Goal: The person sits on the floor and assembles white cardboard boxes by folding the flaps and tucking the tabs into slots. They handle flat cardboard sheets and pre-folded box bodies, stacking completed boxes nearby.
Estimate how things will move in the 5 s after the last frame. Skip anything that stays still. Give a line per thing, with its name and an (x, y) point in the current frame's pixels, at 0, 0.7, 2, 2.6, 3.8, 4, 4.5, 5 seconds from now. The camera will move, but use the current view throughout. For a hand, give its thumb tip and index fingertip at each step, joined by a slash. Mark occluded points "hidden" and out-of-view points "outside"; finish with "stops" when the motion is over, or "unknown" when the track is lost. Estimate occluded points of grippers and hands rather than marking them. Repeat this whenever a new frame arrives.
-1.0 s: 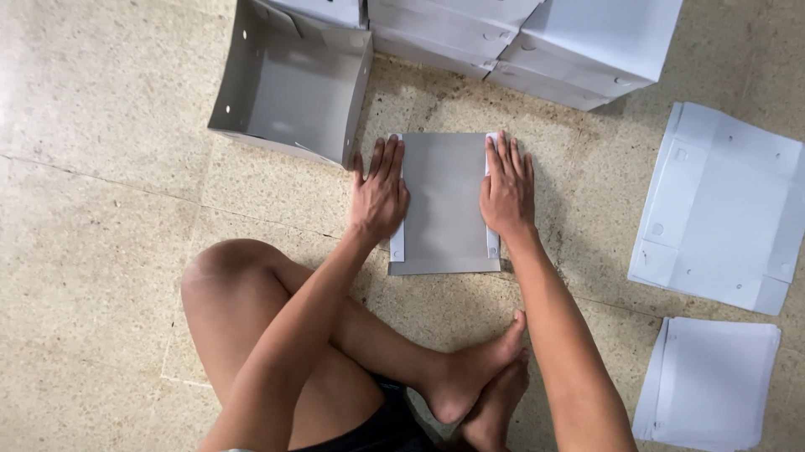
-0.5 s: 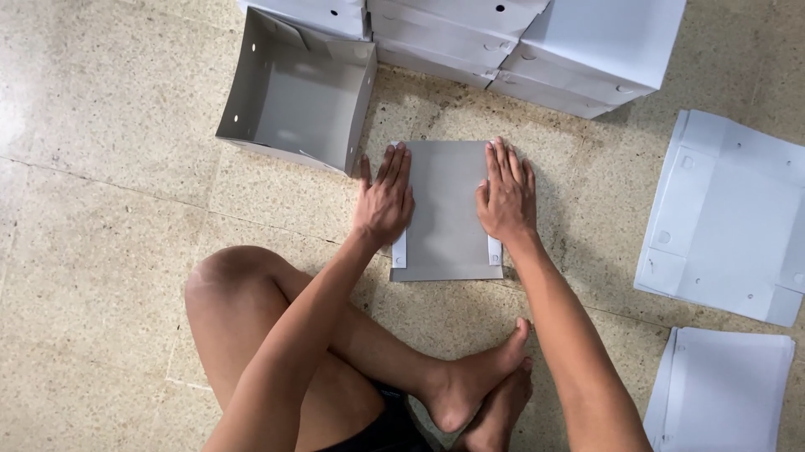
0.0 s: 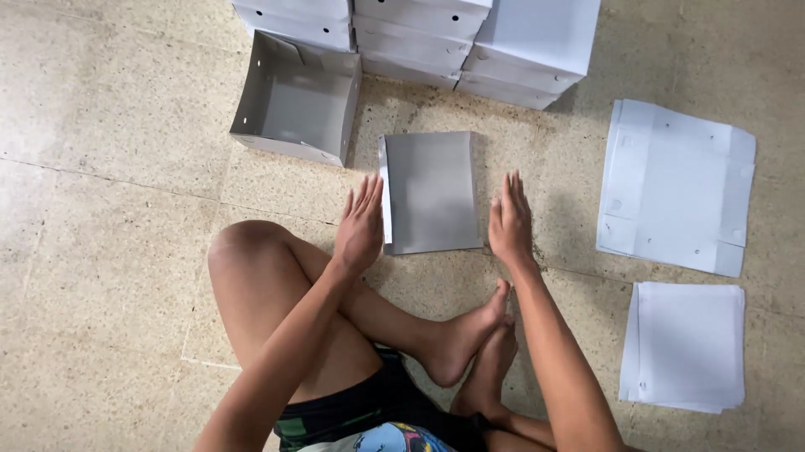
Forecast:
left hand: (382, 211)/(383, 178) (391, 256)/(395, 211) (404, 254)/(392, 210) (395, 254)/(400, 217) (393, 245)/(400, 212) (395, 253)/(396, 204) (395, 248)/(393, 197) (393, 243)/(397, 199)
right hand: (495, 199)/(506, 173) (480, 255)/(478, 230) (493, 249)/(486, 226) (477, 248)/(476, 235) (483, 241)/(478, 227) (484, 241)/(478, 227) (480, 241)/(478, 221) (479, 239)/(481, 216)

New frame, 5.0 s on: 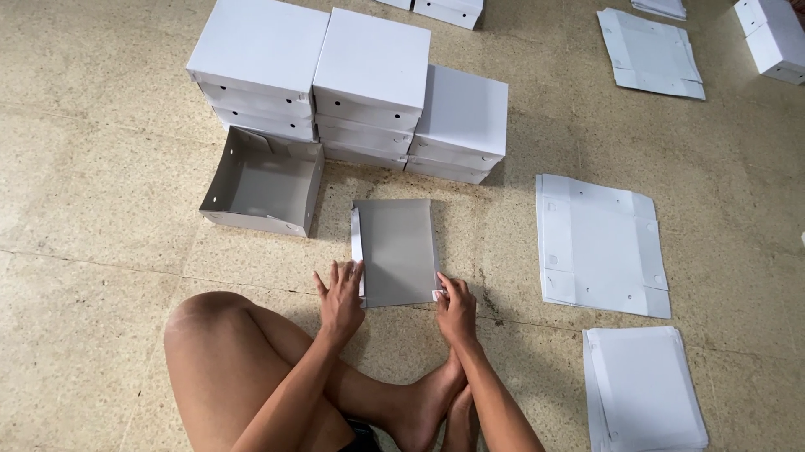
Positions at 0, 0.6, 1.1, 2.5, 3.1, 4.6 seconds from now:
left hand: (358, 305)/(360, 263) (369, 304)/(351, 278) (349, 284)/(349, 276) (351, 283)/(351, 280) (357, 281)/(357, 285) (358, 280)/(357, 284)

